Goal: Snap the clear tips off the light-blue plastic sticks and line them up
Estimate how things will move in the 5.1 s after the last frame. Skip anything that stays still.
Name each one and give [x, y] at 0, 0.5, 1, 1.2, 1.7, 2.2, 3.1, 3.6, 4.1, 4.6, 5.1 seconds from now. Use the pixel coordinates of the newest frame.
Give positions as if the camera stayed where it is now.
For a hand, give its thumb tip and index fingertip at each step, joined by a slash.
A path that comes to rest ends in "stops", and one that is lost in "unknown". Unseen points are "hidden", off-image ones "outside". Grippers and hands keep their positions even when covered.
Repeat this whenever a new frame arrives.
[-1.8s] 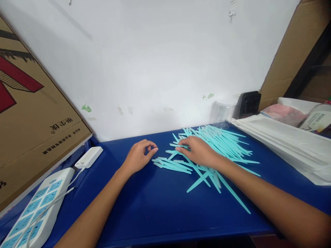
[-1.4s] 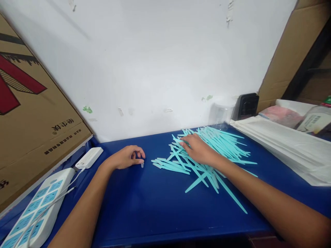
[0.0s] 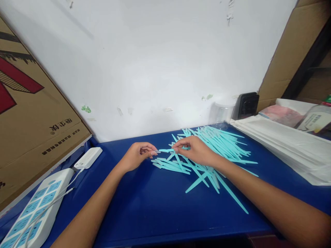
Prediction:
left hand: [157, 152]/[157, 152] [161, 155]/[161, 156] [162, 155]/[161, 156] [162, 155]/[161, 156] [162, 155]/[161, 156] [165, 156]/[164, 157] [163, 154]/[163, 143] [170, 185]/[167, 145] [169, 172]/[166, 146] [171, 171]/[170, 152] [173, 172]/[172, 156]
right hand: [174, 150]/[172, 151] [171, 153]/[170, 155] [170, 155]/[170, 157] [170, 155]/[170, 157] [170, 154]/[170, 157] [172, 155]/[171, 159] [170, 154]/[169, 136] [172, 159]/[174, 141] [174, 163]/[169, 154] [172, 161]/[168, 153] [179, 160]/[173, 157]

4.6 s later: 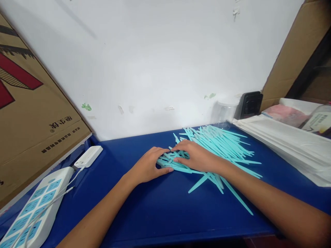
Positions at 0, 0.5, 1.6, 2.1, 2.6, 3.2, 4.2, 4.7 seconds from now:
light-blue plastic stick: hidden hidden hidden hidden hidden [183, 146] [178, 142] [182, 133]
clear plastic tip: hidden hidden hidden hidden hidden [168, 146] [161, 146] [130, 142]
left hand: [173, 171]/[172, 152] [175, 172]/[174, 155] [160, 147]/[163, 146] [167, 154]/[169, 152] [166, 154]/[168, 153] [166, 154]/[168, 152] [160, 147]/[161, 149] [130, 142]/[127, 146]
right hand: [174, 161]/[169, 152] [181, 159]/[175, 156] [187, 139]/[183, 141] [189, 148]/[187, 150] [187, 156]/[188, 156] [190, 156]/[194, 160] [189, 142]/[190, 147] [196, 133]/[198, 137]

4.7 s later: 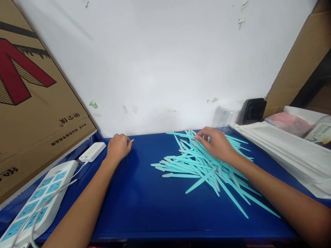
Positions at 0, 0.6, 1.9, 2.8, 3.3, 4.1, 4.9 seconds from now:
light-blue plastic stick: [181, 135] [165, 146] [146, 149] stops
clear plastic tip: [132, 141] [125, 144] hidden [122, 149] stops
pair of light-blue sticks: hidden hidden hidden [163, 155] [160, 154] [167, 143] [170, 145]
pair of clear plastic tips: hidden hidden hidden [155, 150] [151, 148] [125, 133] [122, 150]
left hand: [132, 141]/[130, 144] [123, 144]/[122, 145] [130, 142]/[126, 141] [162, 149]/[154, 158] [158, 145]/[150, 156] [130, 127]/[127, 137] [130, 141]/[123, 144]
right hand: [196, 136]/[198, 140] [175, 145]/[180, 151] [175, 163]/[182, 160] [170, 156]/[172, 162] [169, 154]/[176, 165] [178, 143]/[180, 153] [178, 143]/[181, 152]

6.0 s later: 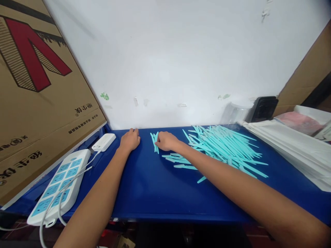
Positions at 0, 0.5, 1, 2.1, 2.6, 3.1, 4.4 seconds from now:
pair of light-blue sticks: [156, 141] [161, 136] stops
small bunch of light-blue sticks: hidden hidden [184, 158] [187, 141] [188, 141] [188, 142] [193, 137]
few clear plastic tips: hidden hidden hidden [173, 140] [174, 139] [173, 140] [136, 140]
left hand: [138, 136]/[138, 135] [157, 137]/[153, 136] [175, 163]/[172, 157] [177, 141]/[179, 137] [177, 139]/[176, 140] [176, 140]/[175, 141] [143, 132]/[137, 131]
right hand: [156, 144]/[159, 144] [184, 161]/[188, 156] [185, 158]/[191, 158] [187, 144]/[188, 151] [186, 144]/[191, 153] [187, 145]/[190, 154] [192, 139]/[200, 147]

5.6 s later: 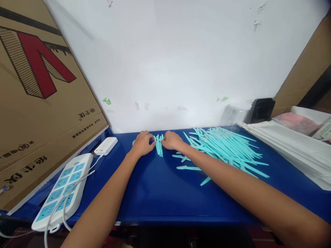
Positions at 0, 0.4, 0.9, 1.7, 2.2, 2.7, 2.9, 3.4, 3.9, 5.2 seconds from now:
pair of light-blue sticks: [158, 145] [160, 144] [162, 144] [168, 139] stops
small bunch of light-blue sticks: [160, 145] [162, 144] [164, 144] [172, 139] stops
small bunch of light-blue sticks: hidden hidden hidden hidden [185, 151] [187, 151] [187, 151] [187, 146] [184, 142] [190, 131]
few clear plastic tips: hidden hidden hidden hidden hidden hidden hidden hidden [173, 140] [149, 125]
left hand: [155, 142]/[154, 141] [159, 143]/[158, 142] [161, 145]/[159, 141] [165, 141]/[164, 141] [179, 147]/[176, 149] [183, 148]/[173, 154] [183, 147]/[173, 154] [180, 144]/[173, 151] [174, 138]/[169, 147] [149, 121]/[145, 136]
right hand: [163, 142]/[165, 143] [165, 143]/[165, 143] [162, 143]/[164, 142] [191, 157]/[192, 154] [188, 154]/[192, 153] [187, 154]/[190, 152] [187, 153]/[190, 152] [187, 150]/[187, 148] [191, 139]/[197, 149] [197, 134]/[202, 144]

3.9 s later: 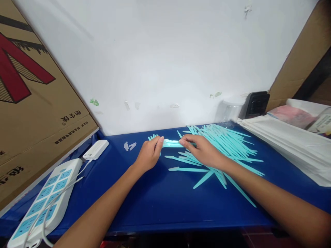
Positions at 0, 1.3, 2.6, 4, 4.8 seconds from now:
pair of light-blue sticks: [152, 138] [152, 138] [152, 138] [152, 138] [147, 149]
small bunch of light-blue sticks: [156, 138] [156, 138] [156, 138] [156, 138] [149, 149]
small bunch of light-blue sticks: [174, 143] [180, 131] [176, 139] [178, 138] [159, 145]
few clear plastic tips: [162, 141] [136, 127] hidden hidden hidden
left hand: [163, 139]/[159, 149] [136, 123]/[133, 138] [159, 134]/[158, 143] [137, 140]/[133, 143] [152, 147]/[151, 144]
right hand: [181, 141]/[188, 150] [187, 134]/[193, 144] [183, 139]/[188, 148] [183, 139]/[189, 148] [161, 141]/[165, 144]

